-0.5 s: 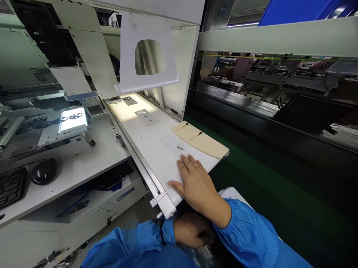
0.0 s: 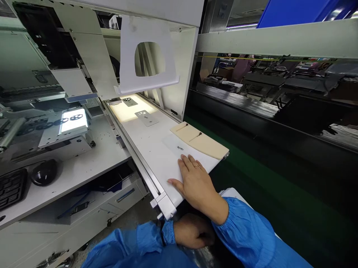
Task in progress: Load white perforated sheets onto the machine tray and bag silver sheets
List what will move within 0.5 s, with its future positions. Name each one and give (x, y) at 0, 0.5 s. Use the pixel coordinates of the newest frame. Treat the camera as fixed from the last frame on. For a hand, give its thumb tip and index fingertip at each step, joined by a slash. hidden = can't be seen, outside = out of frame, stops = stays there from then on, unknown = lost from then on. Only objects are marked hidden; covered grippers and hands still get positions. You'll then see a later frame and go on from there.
right hand: (168, 179)/(179, 159) (199, 211)/(198, 186)

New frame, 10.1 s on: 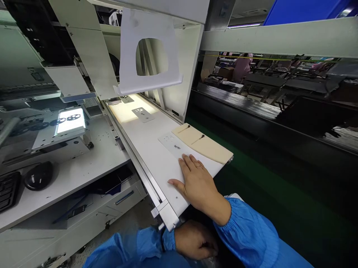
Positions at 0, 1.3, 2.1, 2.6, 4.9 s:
white perforated sheet: (176, 147) (158, 129) stops
left hand: (215, 256)/(217, 257) (215, 255)/(217, 253) (214, 249)/(214, 246) (215, 249)/(214, 251) (216, 251)/(216, 248)
right hand: (168, 179)/(180, 158) (218, 214)/(213, 195) (257, 250)/(250, 229) (256, 247)/(246, 229) unknown

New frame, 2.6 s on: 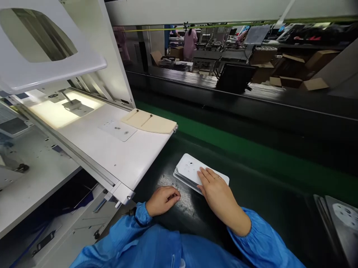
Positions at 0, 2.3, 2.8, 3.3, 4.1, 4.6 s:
white perforated sheet: (199, 170) hidden hidden (165, 162) (134, 143) (134, 139)

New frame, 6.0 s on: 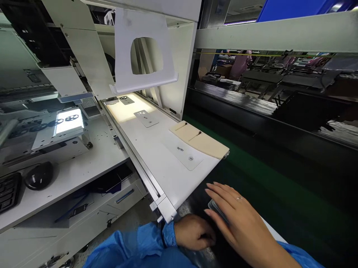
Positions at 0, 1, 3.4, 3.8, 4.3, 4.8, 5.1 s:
white perforated sheet: (271, 230) (271, 230) hidden (256, 222) stops
white perforated sheet: hidden hidden (202, 175) (202, 175) (211, 176) (215, 177) (210, 173)
right hand: (210, 208)/(205, 190) (249, 240)/(245, 218) unknown

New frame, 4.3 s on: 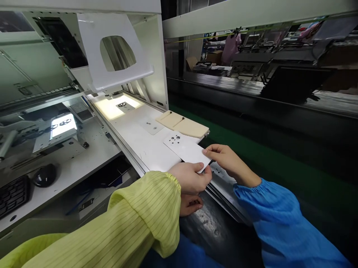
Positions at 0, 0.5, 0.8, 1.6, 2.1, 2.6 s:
white perforated sheet: (187, 150) (192, 150) (189, 149) (187, 150) (177, 144) (174, 145)
right hand: (200, 150)/(205, 155) (205, 144)/(208, 151) (197, 165)/(204, 142) (201, 167)/(192, 157) (184, 160)/(177, 150) (179, 163)/(170, 152)

